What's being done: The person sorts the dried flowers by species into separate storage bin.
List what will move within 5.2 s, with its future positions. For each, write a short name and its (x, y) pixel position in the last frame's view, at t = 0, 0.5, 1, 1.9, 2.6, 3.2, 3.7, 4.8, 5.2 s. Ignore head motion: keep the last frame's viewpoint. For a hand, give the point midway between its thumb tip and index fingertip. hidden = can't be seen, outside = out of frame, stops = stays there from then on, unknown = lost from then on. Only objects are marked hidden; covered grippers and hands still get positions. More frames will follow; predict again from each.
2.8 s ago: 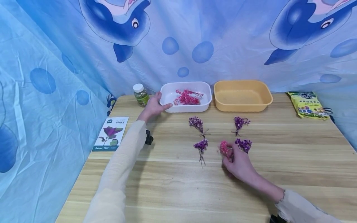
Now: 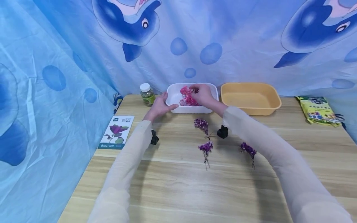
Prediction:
pink dried flower sprig: (187, 91) (178, 89) (178, 102) stops
right hand: (187, 90) (178, 89) (180, 87) (227, 89) (268, 95) (278, 95) (277, 97) (272, 98) (273, 98)

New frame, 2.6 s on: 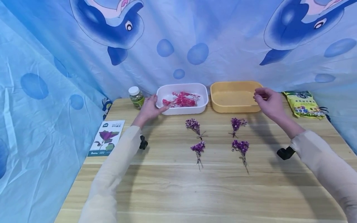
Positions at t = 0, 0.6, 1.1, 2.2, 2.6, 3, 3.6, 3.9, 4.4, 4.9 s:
purple dried flower sprig: (194, 126) (194, 126) (194, 126) (194, 126) (194, 126) (195, 125) (196, 125) (196, 124) (194, 122) (197, 118)
left hand: (158, 100) (159, 101) (156, 99) (187, 122) (192, 123) (195, 124) (195, 124) (195, 125) (193, 122) (196, 119)
right hand: (255, 92) (264, 92) (264, 94) (259, 95) stops

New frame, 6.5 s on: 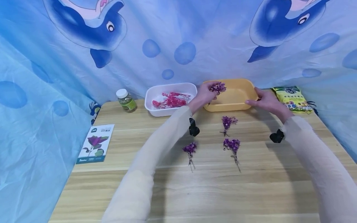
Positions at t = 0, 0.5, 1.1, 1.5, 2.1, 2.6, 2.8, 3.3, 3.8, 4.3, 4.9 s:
purple dried flower sprig: (217, 88) (222, 87) (221, 89) (225, 102) stops
purple dried flower sprig: (228, 123) (228, 123) (228, 123) (228, 123) (228, 123) (229, 121) (228, 121) (230, 122) (231, 122) (228, 119) (228, 111)
left hand: (216, 87) (222, 86) (217, 86) (214, 85) (222, 114) (226, 118) (228, 119) (231, 122) (228, 122) (225, 119) (224, 108)

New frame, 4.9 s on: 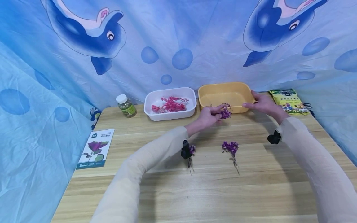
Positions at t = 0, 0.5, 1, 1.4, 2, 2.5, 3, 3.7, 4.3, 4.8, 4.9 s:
purple dried flower sprig: (225, 114) (221, 94) (219, 91) (216, 103) stops
left hand: (221, 111) (216, 91) (215, 87) (214, 87) (212, 90) (198, 112) (185, 136) (187, 152) stops

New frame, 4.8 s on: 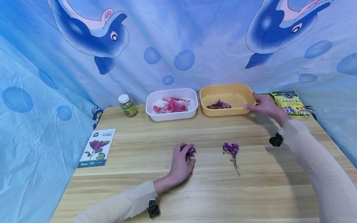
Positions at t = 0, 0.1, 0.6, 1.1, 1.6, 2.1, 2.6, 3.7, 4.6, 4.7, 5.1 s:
purple dried flower sprig: (191, 153) (191, 153) (190, 153) (188, 150) (191, 144) (194, 139) (197, 134) (214, 100) (215, 88) (218, 91) (216, 100)
left hand: (191, 154) (191, 154) (188, 152) (187, 149) (188, 144) (191, 139) (195, 132) (212, 98) (213, 86) stops

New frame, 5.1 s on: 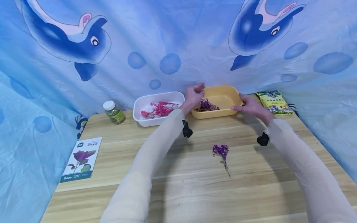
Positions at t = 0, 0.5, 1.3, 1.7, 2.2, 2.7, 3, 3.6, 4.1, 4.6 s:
purple dried flower sprig: (221, 152) (221, 152) (221, 152) (224, 152) (226, 154) (225, 152) (226, 148) (220, 135) (217, 117) (219, 101)
left hand: (202, 87) (208, 106) (224, 154) (228, 155) (224, 157) (222, 154) (222, 149) (218, 137) (213, 118) (216, 101)

